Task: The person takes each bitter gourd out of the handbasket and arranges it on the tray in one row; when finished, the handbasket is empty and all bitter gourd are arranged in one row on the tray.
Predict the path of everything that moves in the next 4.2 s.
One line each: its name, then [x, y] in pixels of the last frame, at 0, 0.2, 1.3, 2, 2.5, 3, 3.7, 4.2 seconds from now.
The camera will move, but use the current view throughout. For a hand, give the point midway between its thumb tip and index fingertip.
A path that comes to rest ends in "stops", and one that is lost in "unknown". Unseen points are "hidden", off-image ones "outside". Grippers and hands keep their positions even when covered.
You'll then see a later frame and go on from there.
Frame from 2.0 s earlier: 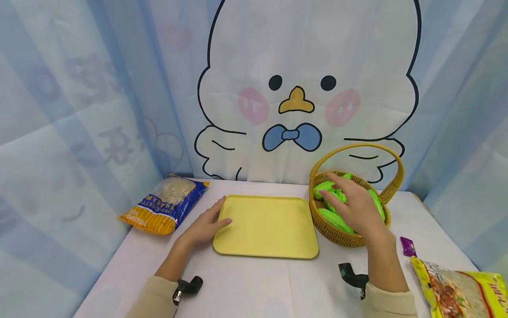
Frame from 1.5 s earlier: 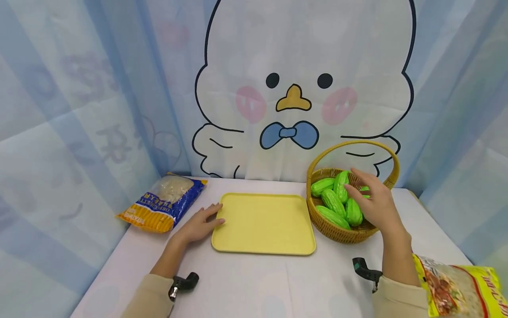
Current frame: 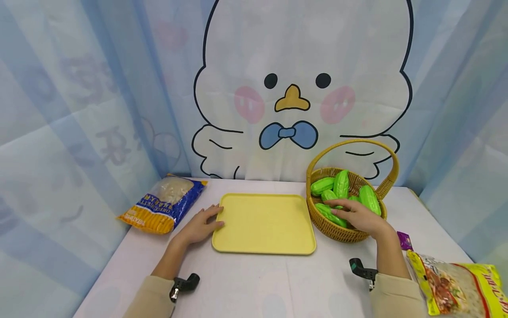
green bitter gourd: [331, 215] [331, 215] [327, 199] [318, 194] [293, 199] [268, 205] [244, 215] [237, 216]
right hand: [328, 206] [328, 205] [333, 194] [327, 192] [298, 191] [268, 202] [242, 212] [237, 213]

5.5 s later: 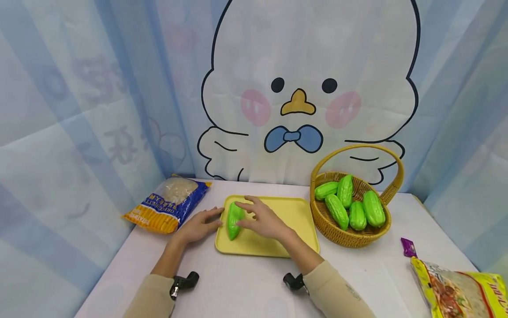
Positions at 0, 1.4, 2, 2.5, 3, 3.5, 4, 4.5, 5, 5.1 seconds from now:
green bitter gourd: [374, 208] [374, 208] [374, 208] [374, 208] [370, 208] [368, 214] [358, 218] [358, 217] [356, 200] [353, 198]
right hand: [237, 211] [281, 194] [326, 183] [350, 184] [357, 192] [360, 199] [351, 207] [351, 205] [351, 190] [351, 188]

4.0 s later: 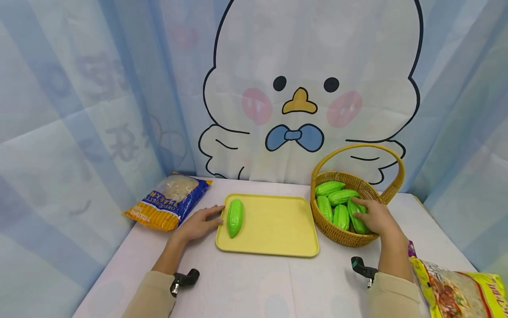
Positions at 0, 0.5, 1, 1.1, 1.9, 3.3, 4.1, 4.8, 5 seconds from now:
green bitter gourd: [359, 216] [359, 216] [357, 198] [355, 197] [322, 189] [273, 211] [253, 217] [250, 220] [249, 220]
right hand: [352, 206] [351, 205] [352, 189] [351, 187] [323, 184] [274, 204] [253, 208] stops

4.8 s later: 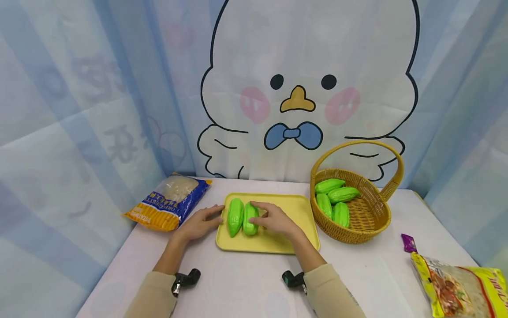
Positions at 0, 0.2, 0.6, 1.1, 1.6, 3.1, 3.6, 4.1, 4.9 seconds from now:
right hand: [250, 211] [250, 210] [249, 210] [255, 203] [271, 194] [339, 189] [338, 198] stops

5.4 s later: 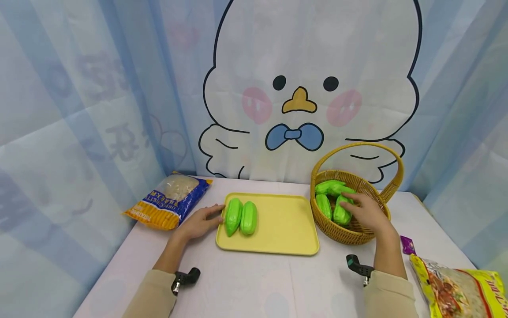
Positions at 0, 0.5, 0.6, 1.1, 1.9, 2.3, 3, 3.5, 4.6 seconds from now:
green bitter gourd: [343, 208] [345, 202] [344, 200] [335, 193] [300, 194] [283, 199] [270, 211] [267, 216] [264, 217]
right hand: [340, 197] [343, 189] [342, 188] [335, 184] [300, 187] [281, 192] [269, 202] [266, 207] [264, 208]

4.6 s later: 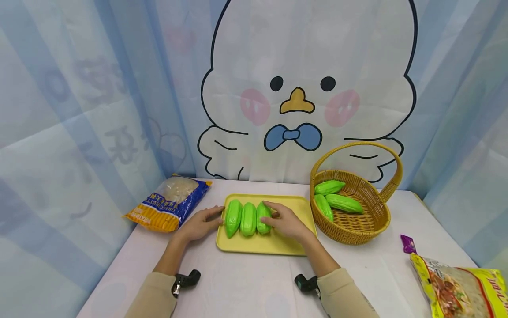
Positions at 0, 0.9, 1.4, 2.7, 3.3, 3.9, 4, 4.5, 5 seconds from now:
right hand: [263, 208] [264, 210] [264, 211] [280, 191] [312, 180] [327, 188] [328, 190] [323, 199] [321, 203]

